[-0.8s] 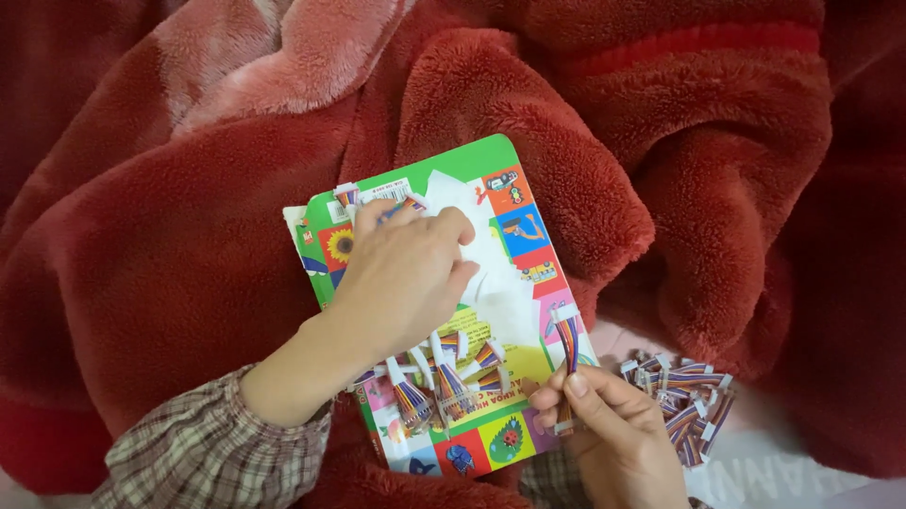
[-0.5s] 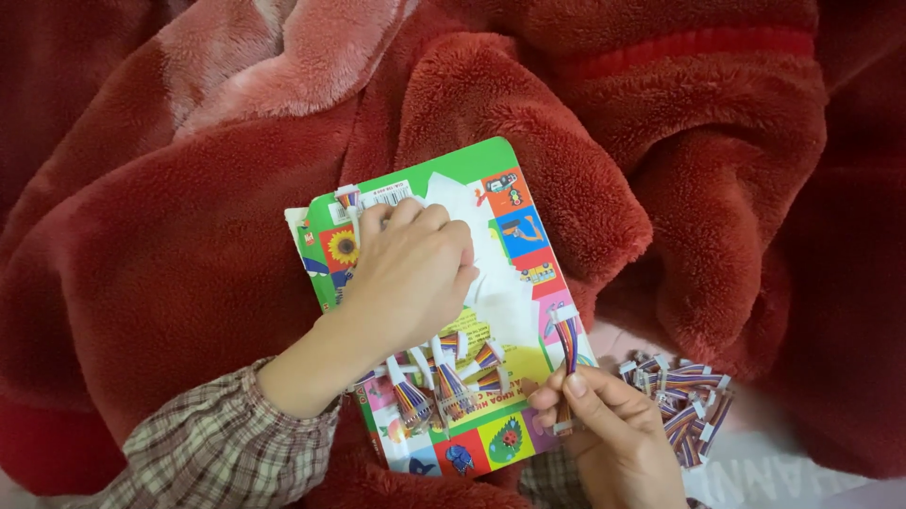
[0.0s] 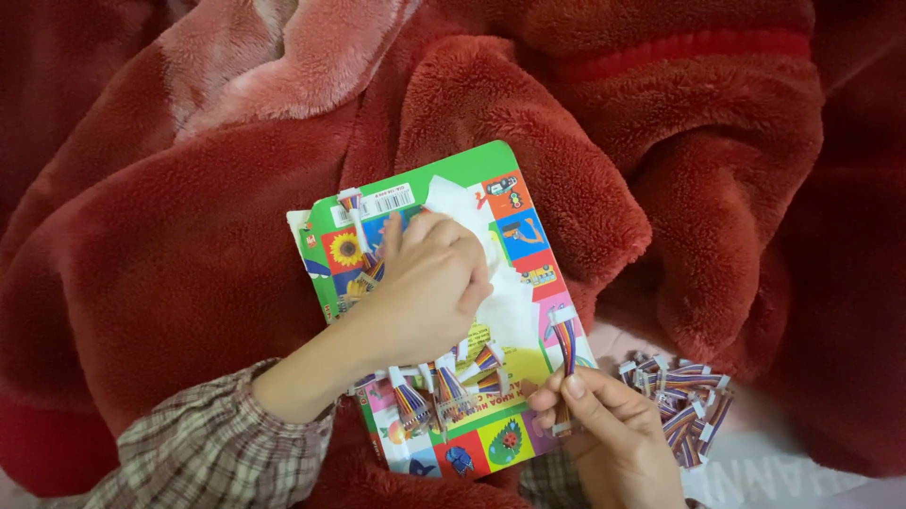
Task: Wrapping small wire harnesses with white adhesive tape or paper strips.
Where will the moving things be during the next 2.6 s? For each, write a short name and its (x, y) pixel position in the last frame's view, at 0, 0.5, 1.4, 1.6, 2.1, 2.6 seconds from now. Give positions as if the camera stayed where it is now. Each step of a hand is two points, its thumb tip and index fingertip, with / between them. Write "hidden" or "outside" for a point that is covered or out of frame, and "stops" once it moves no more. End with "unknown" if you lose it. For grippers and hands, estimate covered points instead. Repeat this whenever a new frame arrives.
multicolored wire harness with white connectors: (568, 358) (568, 359) (588, 365) (611, 387) (588, 364) (557, 355)
white tape strip: (510, 314) (510, 314) (518, 325) (518, 363) (525, 367) (542, 375)
left hand: (482, 286)/(476, 290) (487, 301)/(474, 285) (497, 343)/(507, 330) (510, 371)/(507, 366) (501, 366)/(503, 372) (556, 382)/(533, 377)
right hand: (580, 384)/(552, 381) (580, 384)/(551, 383) (594, 387)/(568, 396) (610, 411)/(583, 414) (598, 392)/(571, 394) (564, 403)/(555, 359)

